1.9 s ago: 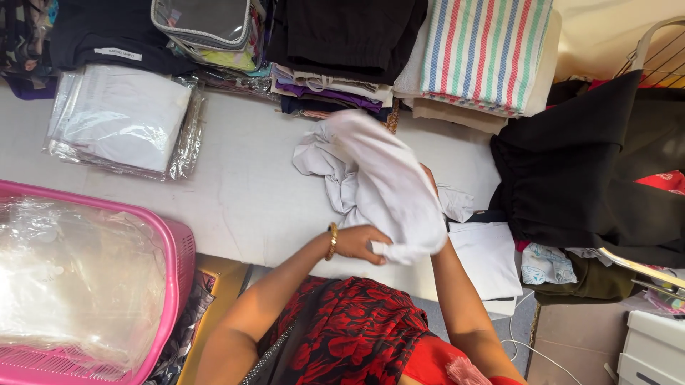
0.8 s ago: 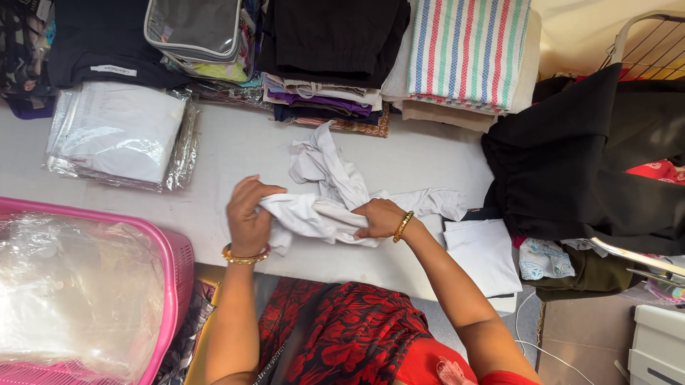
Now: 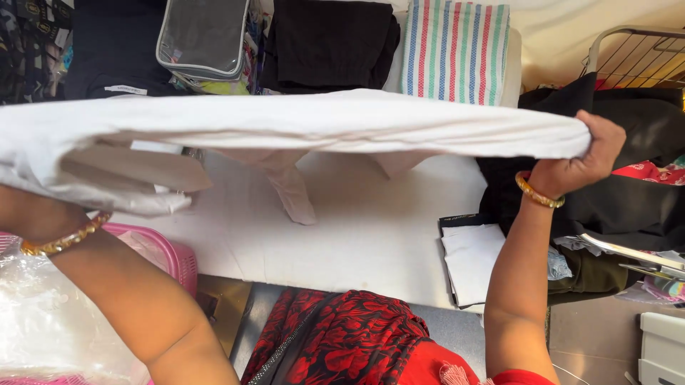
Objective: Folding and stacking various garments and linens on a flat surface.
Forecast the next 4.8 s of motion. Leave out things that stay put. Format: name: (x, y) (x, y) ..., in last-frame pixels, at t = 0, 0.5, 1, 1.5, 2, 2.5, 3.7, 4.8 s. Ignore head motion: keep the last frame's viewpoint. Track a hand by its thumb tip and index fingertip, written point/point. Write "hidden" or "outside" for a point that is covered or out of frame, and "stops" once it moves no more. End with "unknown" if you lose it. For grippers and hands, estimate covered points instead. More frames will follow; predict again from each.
white T-shirt: (305, 126) (334, 188) (334, 200) (340, 181) (338, 183) (332, 185) (314, 151) (356, 205)
left hand: (72, 124)/(59, 124) (219, 247)/(241, 244) (228, 231)/(253, 232) (222, 216)/(220, 195) (211, 185)/(210, 184) (195, 177)/(205, 179) (102, 112)/(105, 116) (218, 228)/(213, 222)
right hand: (569, 117)/(581, 115) (463, 238)/(458, 235) (454, 230)/(455, 224) (443, 206)/(464, 191) (476, 189)/(475, 191) (506, 179)/(506, 184) (565, 169)/(571, 152) (504, 253)/(498, 244)

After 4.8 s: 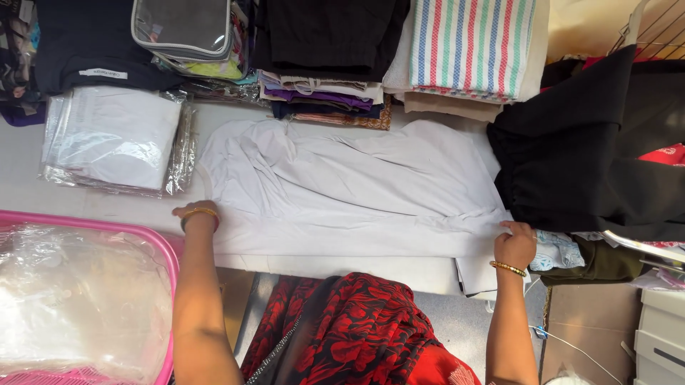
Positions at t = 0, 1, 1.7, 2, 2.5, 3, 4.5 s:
white T-shirt: (353, 190) (349, 174) (353, 190) (342, 198) (354, 204) (364, 167) (343, 150)
left hand: (210, 219)/(205, 212) (239, 114)/(236, 110) (233, 191)/(246, 179) (229, 185)/(239, 186) (223, 180)/(230, 166) (234, 134)/(236, 111) (244, 149)/(240, 116)
right hand: (507, 236)/(501, 226) (477, 127)/(480, 118) (493, 185)/(486, 178) (482, 174)/(473, 168) (468, 176)/(466, 164) (511, 141)/(516, 132) (284, 179)/(265, 168)

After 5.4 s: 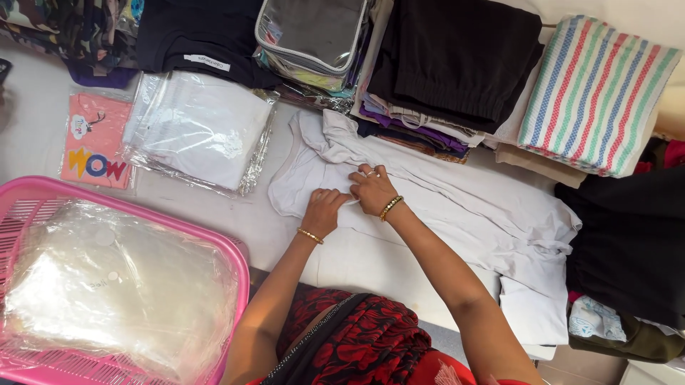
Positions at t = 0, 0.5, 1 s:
left hand: (334, 207)/(349, 198) (281, 183)/(282, 181) (274, 188)/(275, 185)
right hand: (361, 199)/(354, 193) (363, 227)/(364, 220) (394, 219)/(385, 214)

